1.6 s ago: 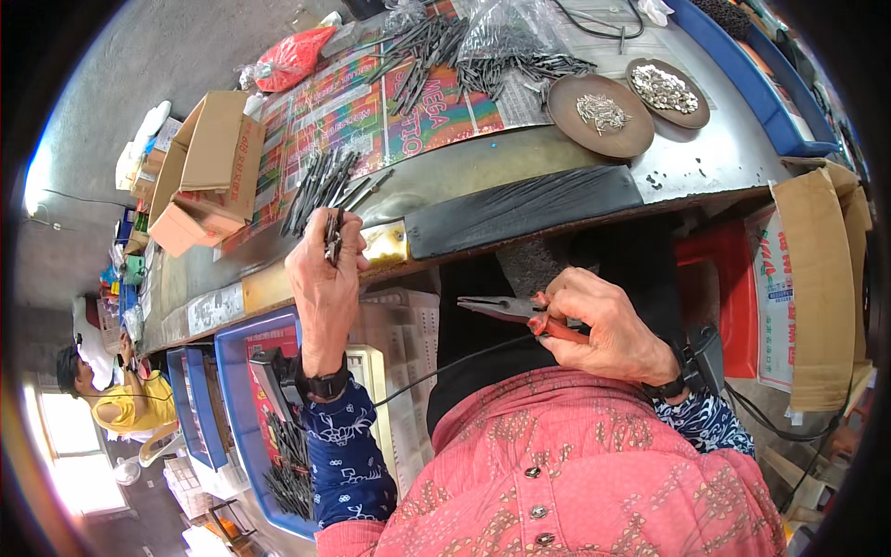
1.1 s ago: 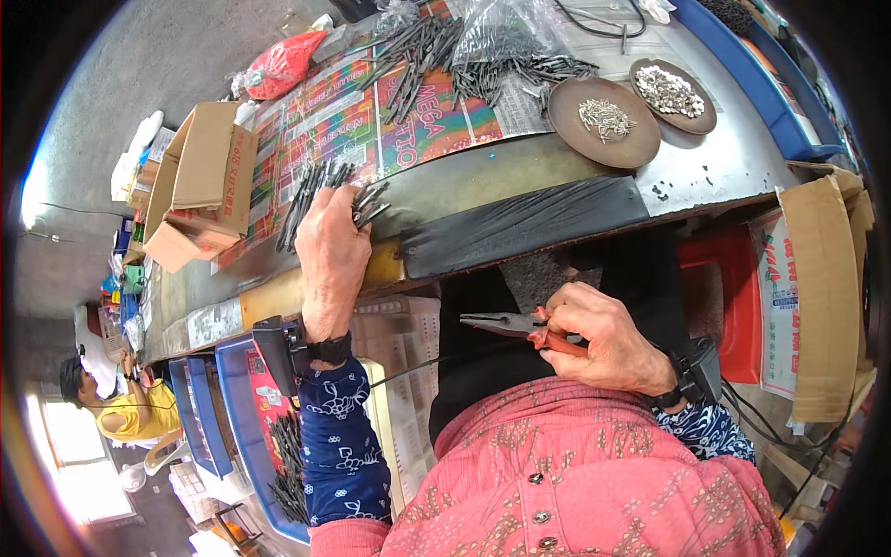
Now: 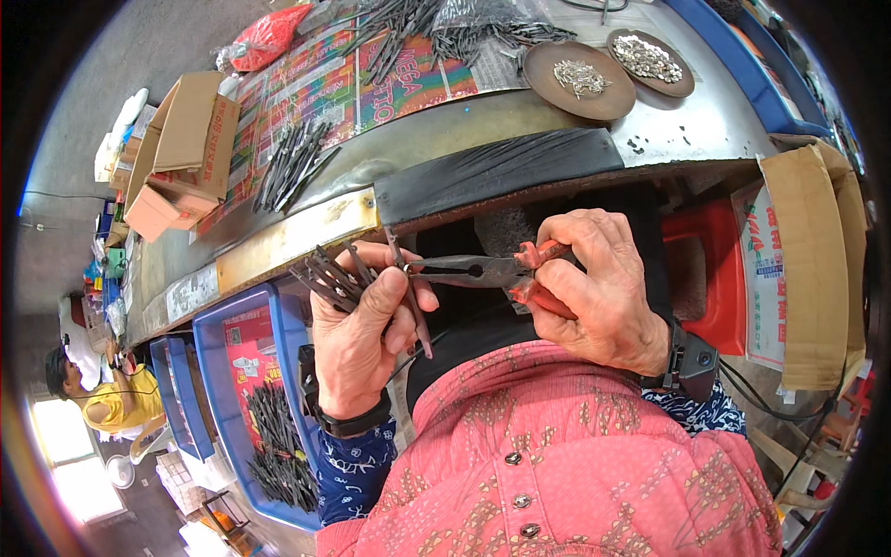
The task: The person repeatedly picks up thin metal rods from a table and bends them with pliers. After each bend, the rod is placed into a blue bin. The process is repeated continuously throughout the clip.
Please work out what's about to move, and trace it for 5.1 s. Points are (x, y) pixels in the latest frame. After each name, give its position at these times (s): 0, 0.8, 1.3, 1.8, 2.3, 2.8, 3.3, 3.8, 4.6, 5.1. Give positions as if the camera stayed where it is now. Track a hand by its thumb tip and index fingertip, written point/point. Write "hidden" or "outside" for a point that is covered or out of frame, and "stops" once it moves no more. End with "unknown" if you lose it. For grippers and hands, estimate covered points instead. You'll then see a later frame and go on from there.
red-handled needle-nose pliers: (507, 273) (507, 289) (505, 304) (503, 282) (501, 279) (499, 282) (513, 260) (508, 278) (502, 293) (503, 280)
bundle of thin dark metal rods: (343, 283) (351, 299) (391, 325) (278, 219) (317, 178) (327, 170) (312, 254) (339, 297) (353, 317) (351, 293)
thin dark metal rod: (409, 291) (416, 313) (427, 281) hidden hidden hidden hidden hidden hidden hidden
thin dark metal rod: hidden hidden hidden hidden hidden hidden (377, 242) (412, 291) (413, 290) (415, 301)
left hand: (390, 268)/(403, 256) (403, 290)/(406, 279) (421, 297)/(421, 273) (309, 191)/(311, 204) (305, 190)/(308, 155) (304, 180)/(311, 164) (364, 228)/(373, 218) (391, 274)/(401, 263) (406, 289)/(405, 270) (399, 280)/(402, 271)
right hand: (528, 286)/(534, 270) (532, 306)/(536, 295) (527, 339)/(554, 320) (527, 310)/(541, 295) (524, 303)/(533, 290) (523, 305)/(532, 295) (529, 283)/(538, 270) (537, 296)/(542, 281) (527, 311)/(515, 299) (527, 293)/(534, 283)

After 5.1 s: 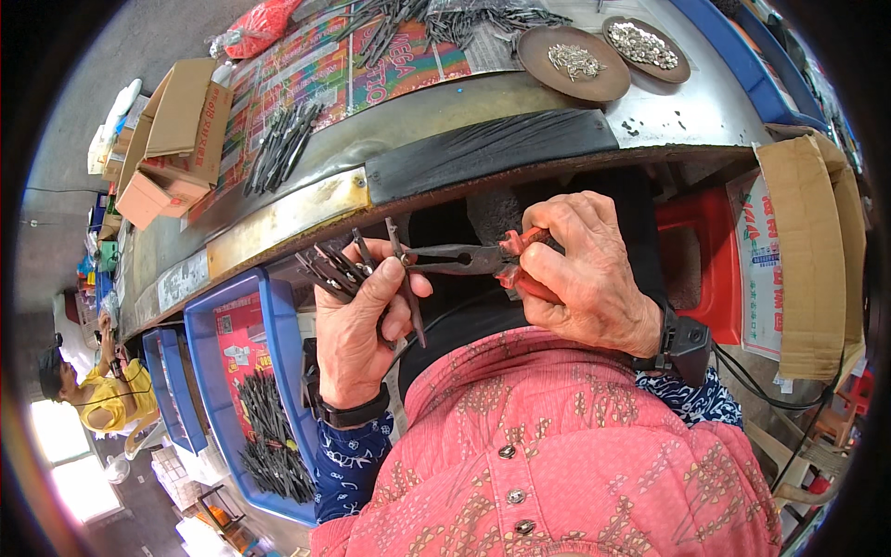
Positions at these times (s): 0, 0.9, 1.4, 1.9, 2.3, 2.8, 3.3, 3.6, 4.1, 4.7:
red-handled needle-nose pliers: (496, 260) (495, 281) (505, 264) (482, 276) (480, 275) (492, 258) (497, 256) (495, 258) (493, 263) (501, 243)
bundle of thin dark metal rods: (341, 273) (356, 322) (220, 349) (235, 394) hidden hidden hidden hidden hidden hidden
thin dark metal rod: (406, 281) (391, 272) hidden hidden hidden hidden hidden hidden hidden hidden
left hand: (389, 259)/(393, 250) (394, 285)/(381, 272) (230, 341)/(225, 343) (238, 382)/(230, 400) (224, 377)/(214, 382) (248, 218)/(244, 212) (290, 145)/(289, 135) (297, 142)/(291, 130) (317, 144)/(304, 141) (302, 141)/(297, 131)
right hand: (520, 273)/(528, 263) (525, 319)/(527, 294) (524, 293)/(528, 279) (507, 302)/(504, 284) (505, 299)/(507, 283) (516, 289)/(517, 268) (518, 283)/(531, 267) (518, 286)/(528, 269) (515, 292)/(527, 272) (519, 271)/(531, 256)

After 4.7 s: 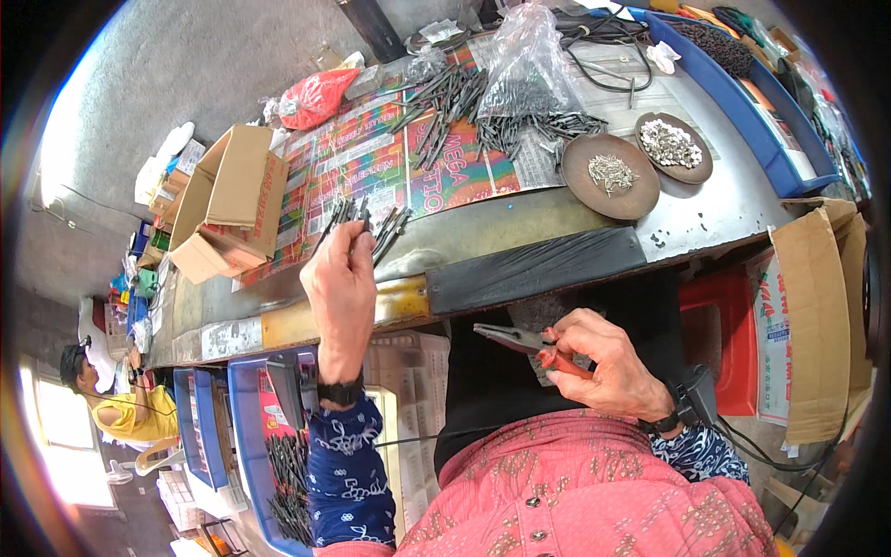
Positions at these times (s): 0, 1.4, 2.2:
red-handled needle-nose pliers: (540, 347) (542, 364) (546, 378)
thin dark metal rod: (365, 223) (458, 383) (479, 368)
left hand: (364, 238)/(359, 228) (440, 363)/(446, 355) (475, 369)/(476, 360)
right hand: (554, 371)/(565, 359) (566, 379)/(571, 367) (566, 405)/(566, 392)

